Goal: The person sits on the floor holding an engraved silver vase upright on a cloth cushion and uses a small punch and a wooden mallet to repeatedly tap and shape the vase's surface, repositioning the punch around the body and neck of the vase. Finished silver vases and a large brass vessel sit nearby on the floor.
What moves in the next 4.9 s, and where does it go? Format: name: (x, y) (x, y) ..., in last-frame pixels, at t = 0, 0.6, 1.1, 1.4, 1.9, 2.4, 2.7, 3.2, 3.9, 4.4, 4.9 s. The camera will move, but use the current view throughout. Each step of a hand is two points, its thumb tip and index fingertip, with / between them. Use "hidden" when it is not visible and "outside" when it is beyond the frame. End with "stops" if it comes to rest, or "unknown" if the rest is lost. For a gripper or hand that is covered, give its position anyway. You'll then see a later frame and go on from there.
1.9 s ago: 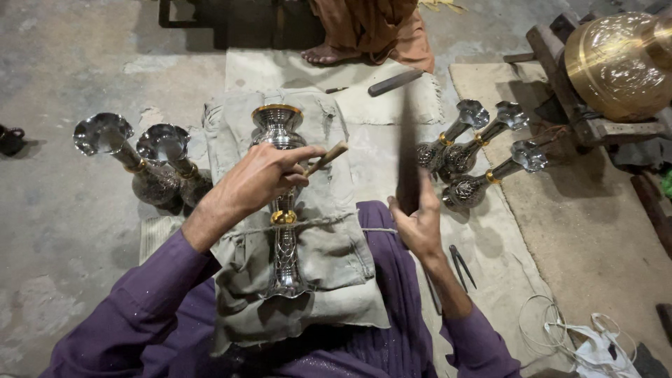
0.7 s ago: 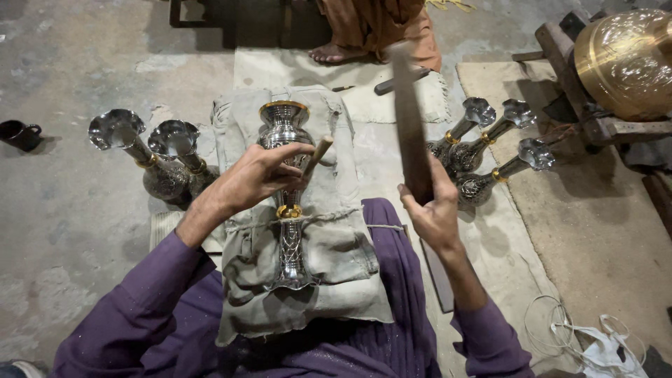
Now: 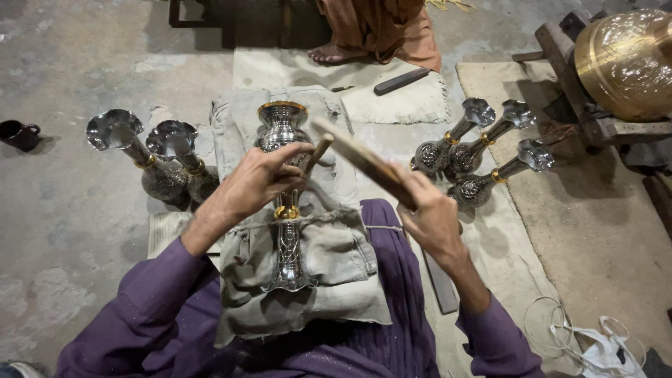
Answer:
small metal punch: (317, 154) (321, 154) (324, 156) (325, 158) (325, 159) (324, 160) (287, 131) (326, 159) (328, 172) (326, 168) (327, 157)
flat wooden mallet stick: (365, 163) (386, 147) (391, 150) (416, 149) (424, 144) (425, 147) (441, 174) (414, 157) (423, 164) (452, 173) (361, 166)
left hand: (302, 183)/(314, 152) (303, 184)/(318, 147) (305, 184)/(319, 148) (305, 185)/(319, 151) (305, 186)/(320, 153) (304, 188)/(319, 155) (285, 160)/(287, 127) (304, 175)/(324, 151) (302, 181)/(329, 164) (303, 182)/(325, 158) (306, 178)/(327, 147)
right hand: (404, 202)/(397, 162) (418, 195)/(417, 152) (416, 198)/(421, 159) (408, 200)/(422, 161) (410, 200)/(425, 161) (408, 205)/(423, 168) (403, 232)/(418, 198) (391, 230)/(402, 205) (406, 195)/(419, 177) (401, 197)/(414, 183) (395, 201)/(395, 173)

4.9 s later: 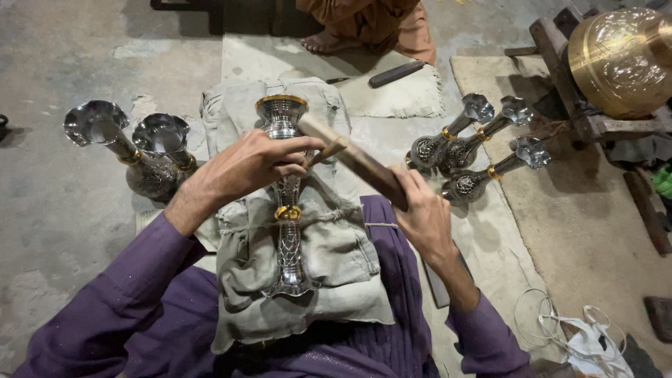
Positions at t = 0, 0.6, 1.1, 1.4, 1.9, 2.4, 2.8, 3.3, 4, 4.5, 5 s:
small metal punch: (327, 153) (327, 153) (330, 154) (333, 155) (334, 158) (333, 160) (301, 139) (325, 148) (328, 150) (320, 145) (322, 142)
flat wooden mallet stick: (359, 162) (384, 157) (383, 152) (370, 140) (374, 140) (375, 140) (426, 147) (398, 139) (377, 150) (399, 127) (418, 122)
left hand: (305, 175)/(327, 143) (305, 177)/(329, 145) (307, 176)/(330, 144) (308, 176)/(327, 149) (308, 177)/(331, 150) (305, 177)/(328, 153) (295, 159)/(304, 127) (301, 170)/(323, 140) (304, 172)/(327, 145) (303, 163)/(320, 133) (302, 165)/(320, 133)
right hand: (393, 198)/(394, 169) (403, 190)/(400, 160) (402, 191)/(398, 158) (404, 193)/(403, 163) (402, 195)/(406, 162) (406, 188)/(405, 163) (390, 210)/(403, 184) (383, 228)/(393, 214) (387, 193)/(398, 177) (395, 195)/(413, 174) (404, 178)/(422, 140)

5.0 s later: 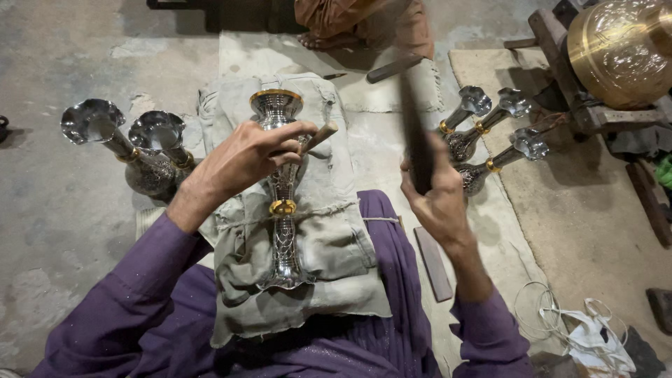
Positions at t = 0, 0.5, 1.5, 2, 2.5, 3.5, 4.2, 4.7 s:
small metal punch: (318, 138) (322, 138) (325, 141) (326, 142) (300, 126) (318, 137) (316, 133) (317, 132)
flat wooden mallet stick: (414, 116) (414, 108) (425, 123) (420, 129) (406, 135) (347, 120) (372, 113) (415, 111)
left hand: (298, 160)/(315, 129) (301, 160)/(316, 128) (303, 160)/(320, 132) (303, 161)/(320, 135) (298, 142)/(302, 103) (295, 156)/(319, 129) (301, 155)/(315, 122) (303, 156)/(317, 121)
right hand: (401, 172)/(418, 133) (396, 175)/(407, 144) (394, 178)/(409, 157) (391, 172)/(403, 154) (382, 204)/(393, 180) (403, 169)/(405, 146) (386, 171)/(401, 147) (404, 162)/(414, 142)

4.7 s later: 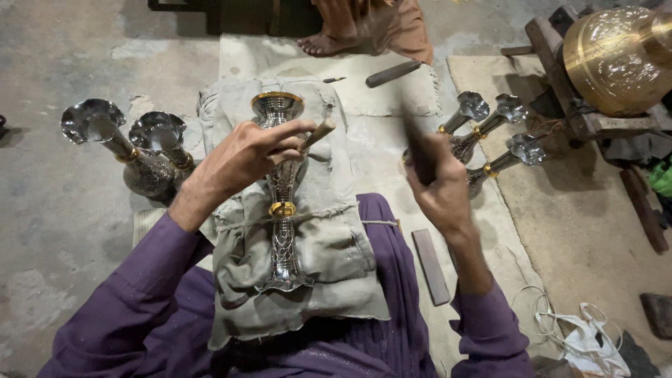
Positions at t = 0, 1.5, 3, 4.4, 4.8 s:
flat wooden mallet stick: (414, 116) (406, 132) (429, 97) (381, 111) (413, 71)
right hand: (403, 166)/(412, 146) (409, 181)/(410, 155) (395, 167)/(406, 141) (385, 180)/(401, 144) (406, 140)/(417, 92)

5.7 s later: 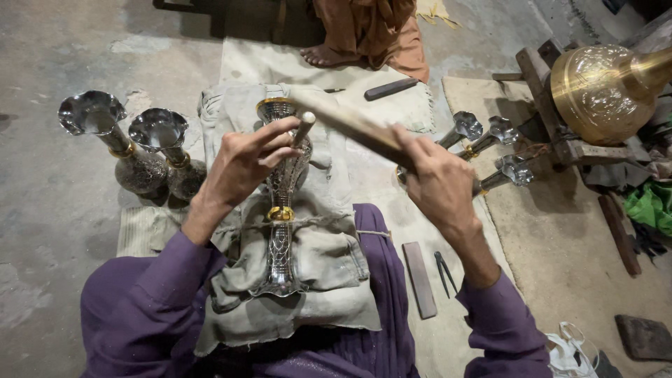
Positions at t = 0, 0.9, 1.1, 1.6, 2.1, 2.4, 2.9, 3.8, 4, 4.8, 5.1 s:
flat wooden mallet stick: (357, 128) (368, 83) (390, 73) (387, 75) (367, 75) (386, 77) (402, 72) (324, 107) (418, 72) (344, 127) (368, 59)
right hand: (412, 162)/(395, 123) (419, 148)/(412, 105) (421, 146)/(426, 93) (419, 140)/(424, 94) (414, 143)/(412, 97) (415, 147)/(405, 102) (404, 141)/(404, 102) (396, 140)/(387, 105) (389, 135)/(393, 103) (403, 158)/(382, 119) (418, 128)/(404, 83)

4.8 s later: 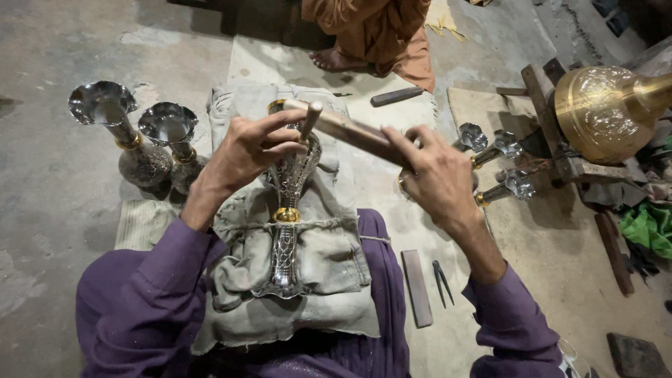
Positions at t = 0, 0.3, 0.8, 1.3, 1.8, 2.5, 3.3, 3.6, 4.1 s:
flat wooden mallet stick: (352, 132) (380, 67) (426, 73) (368, 135) (368, 56) (363, 77) (370, 55) (396, 56) (396, 53)
left hand: (300, 150)/(309, 114) (301, 149)/(307, 110) (304, 148)/(315, 112) (304, 142)/(304, 101) (303, 143)/(302, 102) (303, 142)/(303, 103) (299, 142)/(301, 101) (302, 143)/(301, 103) (301, 145)/(300, 106)
right hand: (408, 166)/(389, 126) (425, 138)/(414, 92) (421, 142)/(417, 86) (415, 163)/(394, 124) (431, 124)/(427, 69) (444, 123)/(430, 71) (430, 118)/(429, 68) (424, 124)/(423, 64) (420, 120)/(421, 66)

